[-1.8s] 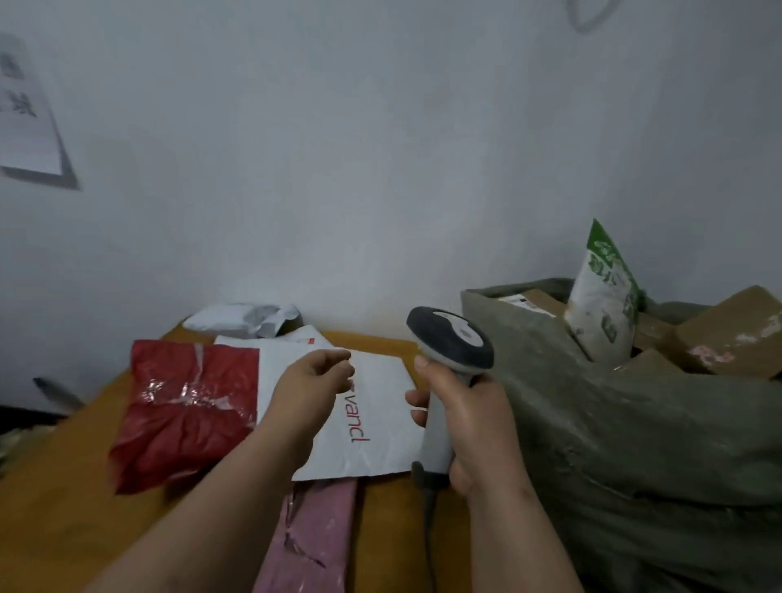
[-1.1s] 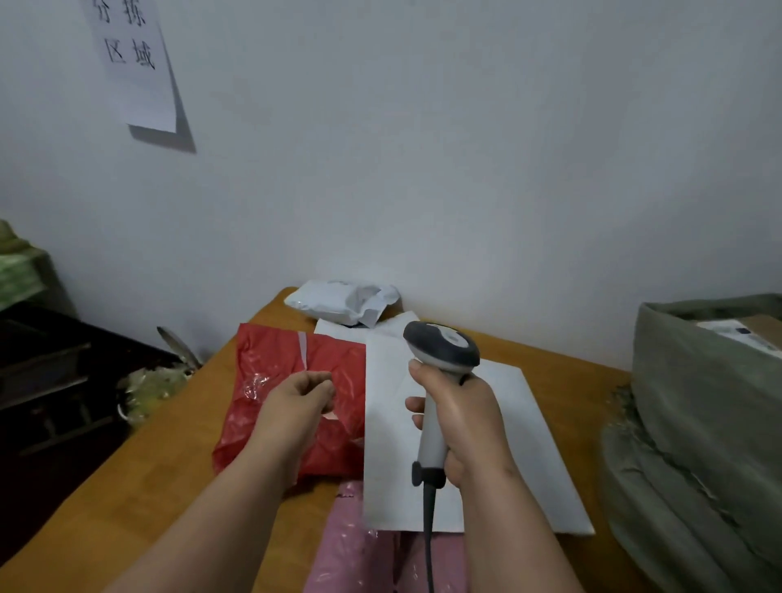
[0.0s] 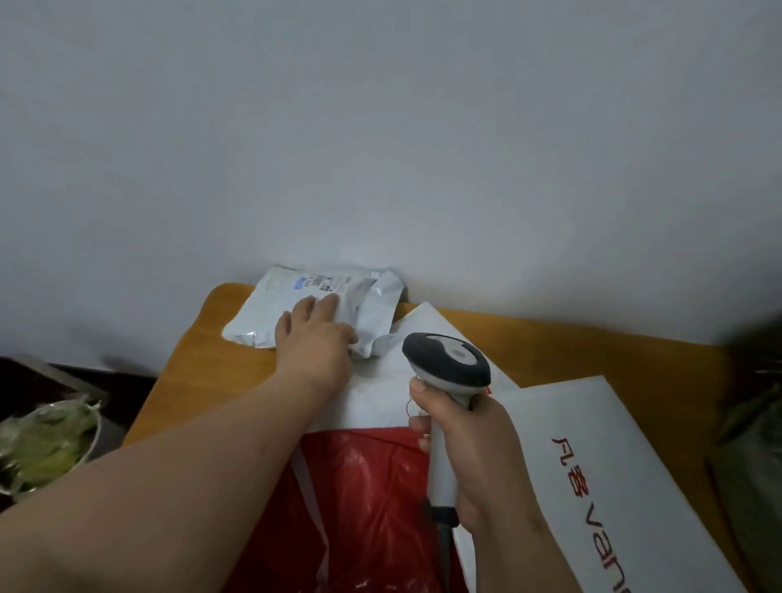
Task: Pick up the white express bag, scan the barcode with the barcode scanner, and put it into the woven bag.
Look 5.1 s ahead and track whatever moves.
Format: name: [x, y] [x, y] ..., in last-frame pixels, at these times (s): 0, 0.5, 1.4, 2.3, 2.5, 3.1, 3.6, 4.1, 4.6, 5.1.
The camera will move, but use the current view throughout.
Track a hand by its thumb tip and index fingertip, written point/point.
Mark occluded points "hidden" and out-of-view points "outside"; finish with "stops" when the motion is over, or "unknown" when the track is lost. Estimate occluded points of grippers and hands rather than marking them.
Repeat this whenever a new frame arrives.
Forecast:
barcode scanner: [445, 403] [483, 410] outside hidden hidden hidden hidden hidden hidden hidden
small white plastic mailer: [318, 306] [284, 234] outside hidden hidden hidden hidden hidden hidden outside
left hand: [347, 346]/[361, 332] [226, 196]/[229, 222] unknown
right hand: [411, 383]/[419, 384] [447, 381]/[455, 381] outside unknown

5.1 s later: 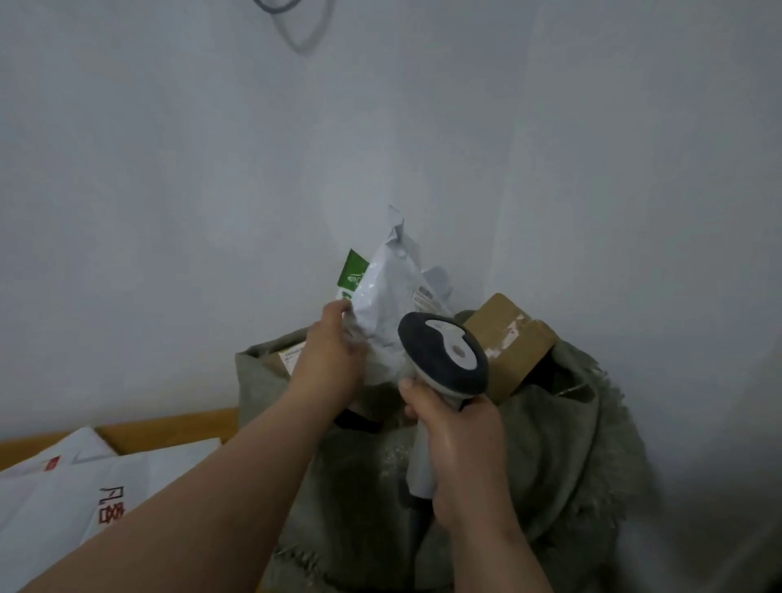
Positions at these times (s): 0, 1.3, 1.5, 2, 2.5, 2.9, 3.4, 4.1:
barcode scanner: [437, 389] outside outside [43, 570] [12, 550] outside outside outside
small white plastic mailer: [393, 297] [404, 344] stops
white Vancl padded envelope: [98, 514] [98, 514] [98, 514] [103, 563] outside outside outside outside
left hand: [357, 333]/[347, 296] outside outside outside outside outside outside outside
right hand: [402, 377]/[421, 367] outside outside outside/[17, 574] outside outside outside outside

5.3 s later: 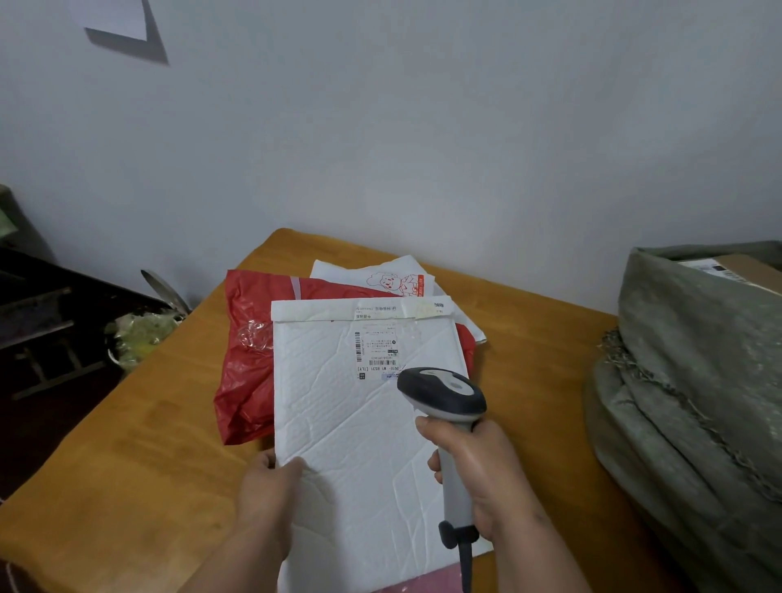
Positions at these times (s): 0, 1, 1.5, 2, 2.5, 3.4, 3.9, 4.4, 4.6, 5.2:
barcode scanner: [447, 428] [763, 491] outside outside outside outside outside outside outside outside
white Vancl padded envelope: [369, 440] outside hidden outside outside outside outside outside outside outside
green woven sack: [690, 410] [690, 410] [690, 410] [690, 410] [690, 410] [690, 410] [690, 410] [690, 410] [690, 410] [664, 476]
left hand: [299, 459]/[294, 455] [646, 292]/[638, 229] unknown
right hand: [416, 421]/[425, 418] [701, 457]/[712, 462] outside outside outside outside outside outside outside outside

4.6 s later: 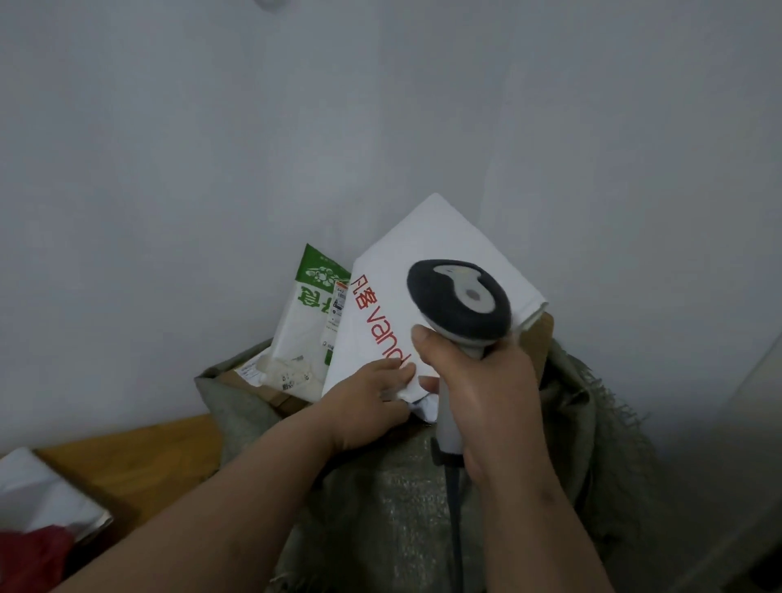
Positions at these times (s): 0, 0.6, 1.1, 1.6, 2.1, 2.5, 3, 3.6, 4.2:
barcode scanner: [457, 342] [407, 341] [416, 345] [433, 351] [422, 370] [415, 361] [410, 360] [408, 350] [417, 360]
white Vancl padded envelope: [415, 300] [455, 336] [460, 341] [474, 346] [474, 359] [481, 353] [493, 354] [474, 345] [464, 356]
green woven sack: [415, 495] [390, 501] [394, 494] [389, 493] [394, 503] [384, 499] [379, 498] [372, 455] [369, 484]
left hand: [415, 399]/[419, 371] [239, 396]/[198, 431] [227, 384]/[233, 374] [229, 389]/[233, 403] [261, 391]/[223, 351] [224, 357]/[231, 381] [231, 373]/[238, 379] [245, 202]/[260, 198] [255, 318]/[228, 326]
right hand: [412, 332]/[434, 324] [365, 330]/[392, 322] [378, 338]/[398, 324] [393, 342]/[420, 324] [386, 364]/[414, 346] [382, 355]/[412, 362] [377, 361]/[414, 355] [378, 351]/[407, 354] [387, 357]/[410, 354]

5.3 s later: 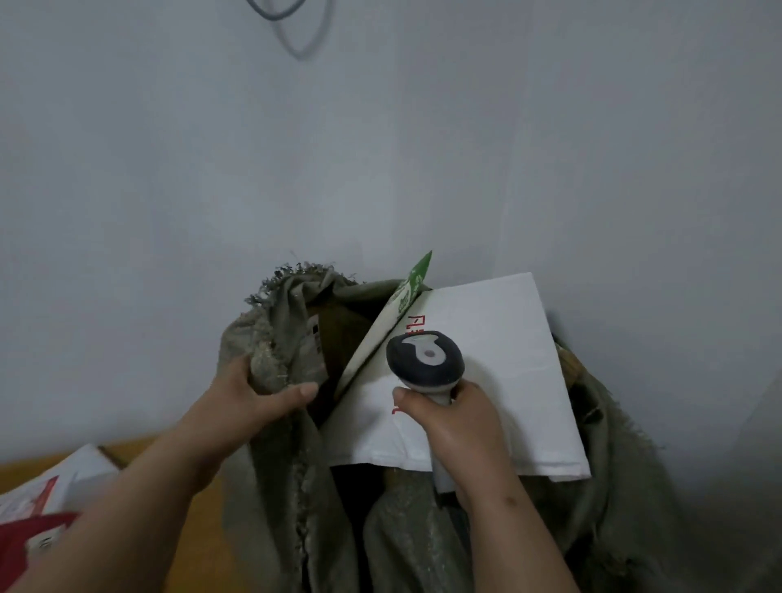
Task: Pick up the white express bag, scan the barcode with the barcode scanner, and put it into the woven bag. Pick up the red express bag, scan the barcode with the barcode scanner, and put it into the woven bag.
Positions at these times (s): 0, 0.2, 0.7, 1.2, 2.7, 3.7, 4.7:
barcode scanner: [430, 386] [440, 401] [533, 494] [649, 522] outside outside outside
white Vancl padded envelope: [470, 379] [465, 379] [464, 369] [464, 369] [540, 400] outside hidden
green woven sack: [409, 495] [403, 502] [414, 497] [408, 485] [484, 490] [322, 468] [322, 468]
left hand: [317, 388]/[288, 359] [323, 472]/[264, 459] [280, 420]/[338, 424] [412, 439]/[420, 438] [603, 452]/[513, 461] outside outside
right hand: [390, 383]/[404, 386] [402, 401]/[415, 403] [486, 484]/[499, 480] [603, 516]/[606, 507] [740, 337]/[759, 350] outside outside

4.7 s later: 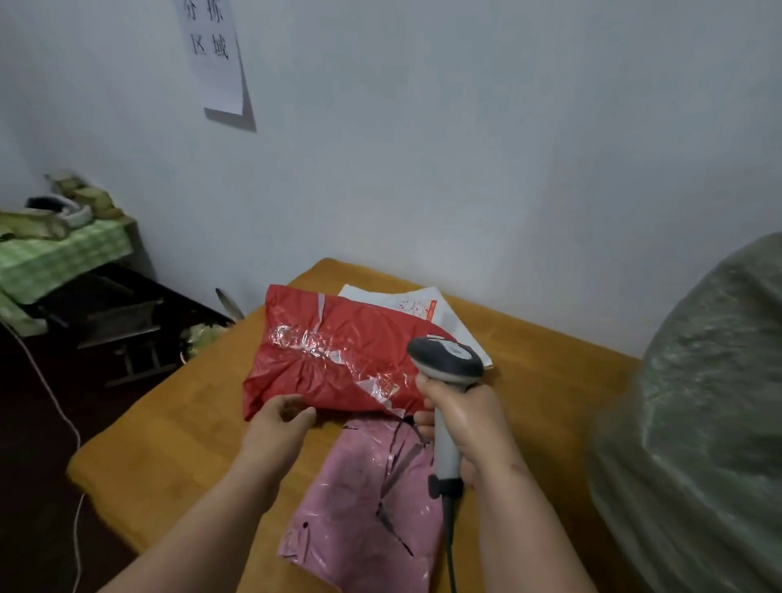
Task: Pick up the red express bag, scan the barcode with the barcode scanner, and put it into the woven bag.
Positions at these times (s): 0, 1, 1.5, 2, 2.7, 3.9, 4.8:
barcode scanner: [446, 394] [404, 379] [507, 386] [508, 478] [471, 552] [475, 563] [479, 561]
red plastic express bag: [342, 355] [354, 358] [383, 324] [363, 487] [369, 507] stops
left hand: [310, 406]/[308, 398] [299, 342]/[295, 333] [308, 318]/[329, 275] outside/[368, 587] [292, 514]/[262, 482] [293, 519]/[265, 487] [296, 512]/[266, 485]
right hand: [414, 377]/[418, 391] [383, 362]/[383, 373] [488, 348]/[485, 358] [473, 437]/[478, 446] [437, 510]/[439, 529] [437, 521]/[440, 549] [442, 524]/[448, 543]

